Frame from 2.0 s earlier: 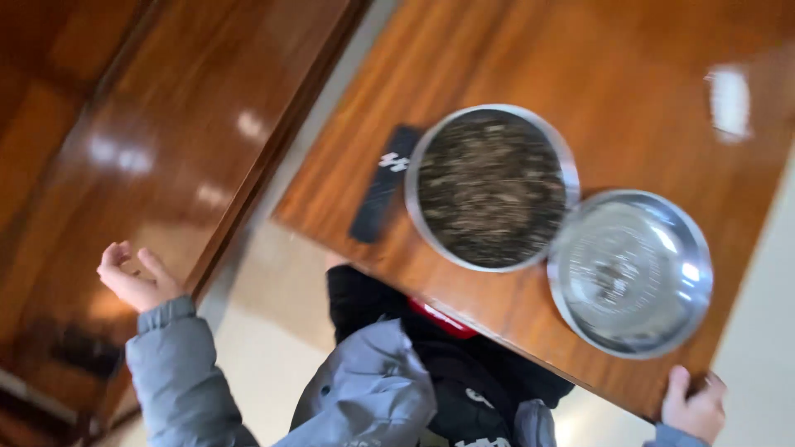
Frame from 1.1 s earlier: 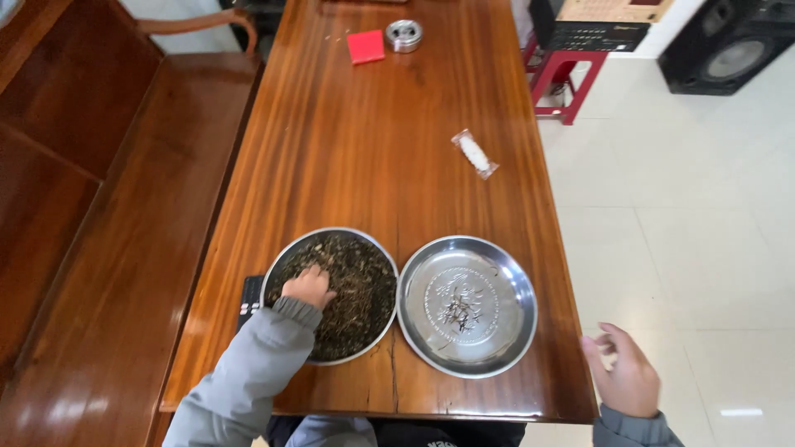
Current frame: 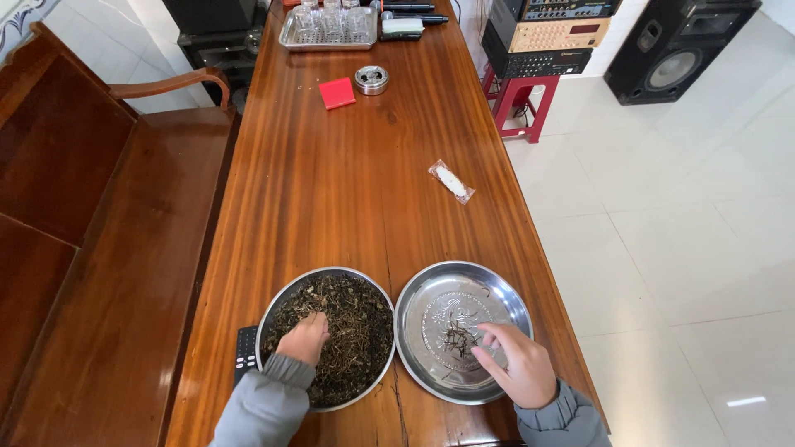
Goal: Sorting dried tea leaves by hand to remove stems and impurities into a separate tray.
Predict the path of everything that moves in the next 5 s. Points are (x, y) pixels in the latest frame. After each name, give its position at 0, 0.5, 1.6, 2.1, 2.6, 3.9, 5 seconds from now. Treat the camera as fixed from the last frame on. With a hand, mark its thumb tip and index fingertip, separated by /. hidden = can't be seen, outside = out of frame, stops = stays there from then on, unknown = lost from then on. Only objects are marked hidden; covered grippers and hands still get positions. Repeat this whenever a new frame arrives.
dried tea stem: hidden hidden (451, 306) (459, 303) (514, 314) (511, 308) hidden
left hand: (329, 333)/(324, 329) (352, 321)/(354, 316) (448, 306)/(447, 304) (456, 305)/(454, 303) (483, 317)/(484, 312) (415, 287)/(411, 255) (400, 284)/(394, 277)
right hand: (476, 348)/(478, 327) (469, 317)/(475, 295) (453, 308)/(455, 304) (465, 306)/(468, 310) (516, 319)/(515, 317) (512, 314)/(516, 320) (490, 312)/(496, 315)

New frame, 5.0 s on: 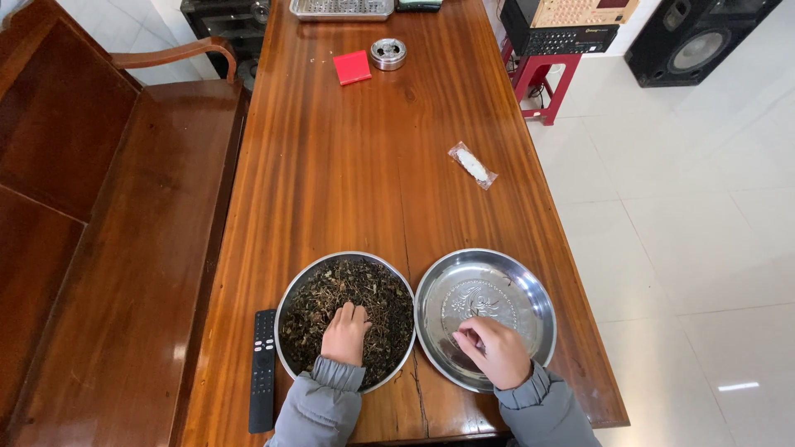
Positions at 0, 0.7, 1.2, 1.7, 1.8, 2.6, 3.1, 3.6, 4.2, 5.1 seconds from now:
dried tea stem: hidden (373, 314) (424, 334) (439, 337) (435, 344) (468, 326) hidden hidden hidden hidden
dried tea stem: hidden hidden hidden hidden hidden hidden hidden (368, 319) (432, 338) (466, 321)
left hand: (370, 325)/(362, 320) (362, 327)/(373, 314) (416, 341)/(421, 332) (430, 347)/(439, 339) (431, 344)/(433, 331) (352, 324)/(356, 321) (361, 321)/(357, 321) (364, 324)/(366, 318) (429, 345)/(429, 342) (367, 333)/(356, 322)
right hand: (456, 335)/(463, 336) (438, 338)/(445, 339) (430, 343)/(433, 334) (437, 343)/(438, 343) (439, 343)/(442, 343) (467, 330)/(474, 326) (457, 335)/(464, 331) (452, 337)/(458, 334) (431, 347)/(435, 342) (467, 328)/(473, 317)

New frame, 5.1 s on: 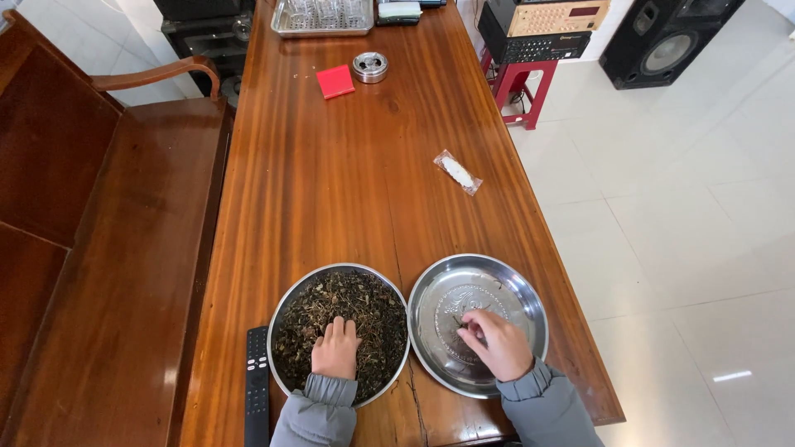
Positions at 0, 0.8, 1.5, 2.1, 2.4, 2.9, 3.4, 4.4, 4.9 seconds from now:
left hand: (362, 343)/(350, 333) (341, 342)/(347, 318) (340, 336)/(344, 324) (342, 332)/(347, 322) (359, 333)/(352, 323) (357, 332)/(353, 323) (358, 330)/(351, 322) (345, 315)/(347, 312) (340, 333)/(327, 319)
right hand: (460, 333)/(466, 322) (442, 343)/(446, 337) (441, 344)/(445, 339) (440, 344)/(444, 339) stops

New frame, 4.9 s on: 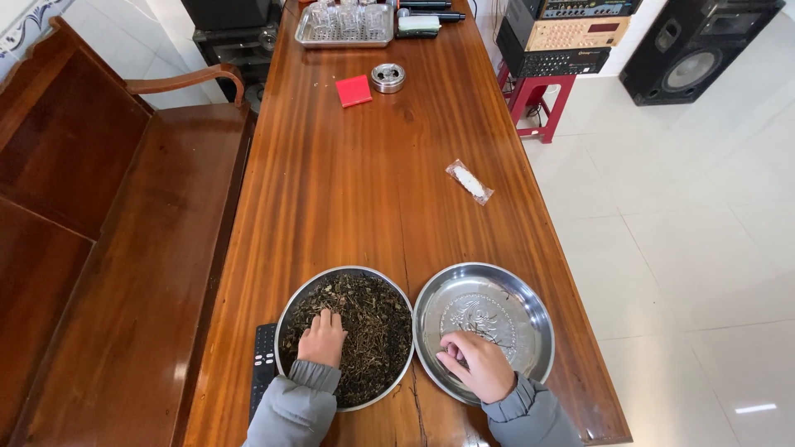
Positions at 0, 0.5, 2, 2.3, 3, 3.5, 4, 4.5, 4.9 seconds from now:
dried tea stem: hidden hidden hidden (358, 324) (446, 348) (451, 350) (448, 350) (450, 350) (468, 338)
left hand: (348, 336)/(336, 322) (341, 337)/(343, 319) (350, 331)/(350, 335) (353, 331)/(358, 317) (441, 352)/(445, 345) (448, 354)/(450, 346) (442, 352)/(445, 344) (443, 353)/(446, 346) (434, 367)/(434, 346)
right hand: (441, 354)/(446, 350) (441, 355)/(446, 351) (439, 354)/(444, 351) (440, 356)/(444, 351) (444, 353)/(446, 346) (453, 355)/(453, 351) (451, 356)/(448, 349) (453, 353)/(451, 352) (473, 341)/(470, 344)

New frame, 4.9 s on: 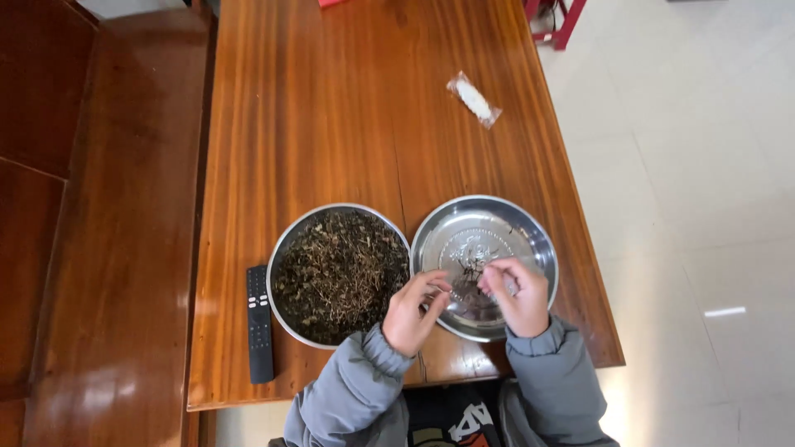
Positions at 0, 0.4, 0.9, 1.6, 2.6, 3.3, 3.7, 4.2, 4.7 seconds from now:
dried tea stem: (482, 267) (500, 258) (494, 270) hidden hidden hidden hidden hidden hidden
dried tea stem: hidden hidden hidden hidden (416, 268) (475, 270) (492, 263) hidden hidden
left hand: (444, 295)/(445, 274) (409, 288)/(409, 281) (361, 246)/(357, 241) (365, 230)/(371, 223) (392, 281)/(412, 266) (425, 279)/(414, 268) (371, 279)/(357, 266) (360, 275)/(359, 268) (366, 271)/(362, 267)
right hand: (488, 271)/(484, 274) (503, 261)/(504, 256) (496, 273)/(506, 270) (491, 276)/(498, 265) (453, 293)/(459, 290) (473, 277)/(477, 272) (493, 269)/(500, 260) (480, 275)/(485, 268) (477, 276)/(482, 270)

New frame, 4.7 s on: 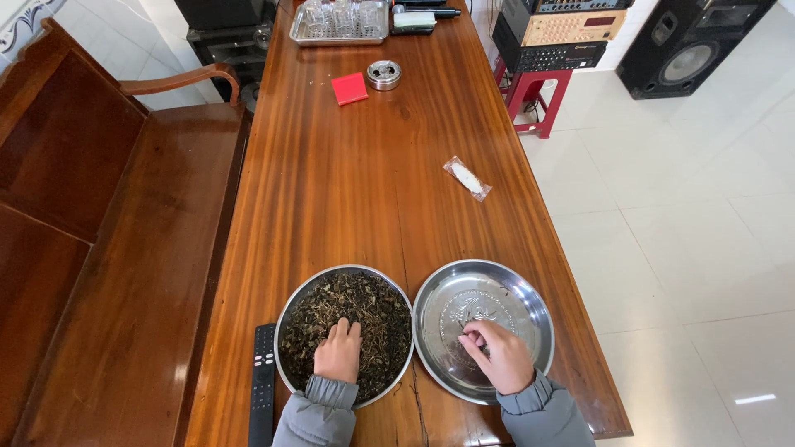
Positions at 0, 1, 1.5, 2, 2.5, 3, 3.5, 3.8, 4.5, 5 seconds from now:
dried tea stem: hidden (404, 346) (436, 357) (471, 333) hidden hidden hidden hidden hidden hidden
dried tea stem: hidden hidden hidden hidden hidden hidden (362, 337) (368, 334) (453, 340) (460, 339)
left hand: (357, 340)/(354, 336) (400, 346)/(400, 346) (437, 358)/(431, 355) (376, 341)/(358, 330) (365, 340)/(359, 333) (366, 344)/(363, 339) (361, 339)/(360, 337) (362, 335)/(364, 332) (450, 344)/(451, 344) (459, 341)/(458, 337)
right hand: (462, 339)/(467, 332) (448, 351)/(453, 345) (440, 357)/(444, 358) (472, 337)/(481, 339) (462, 339)/(470, 340) (460, 341)/(467, 342) (458, 342)/(465, 342) (456, 344)/(462, 344) (454, 346)/(454, 343) (460, 353)/(458, 339)

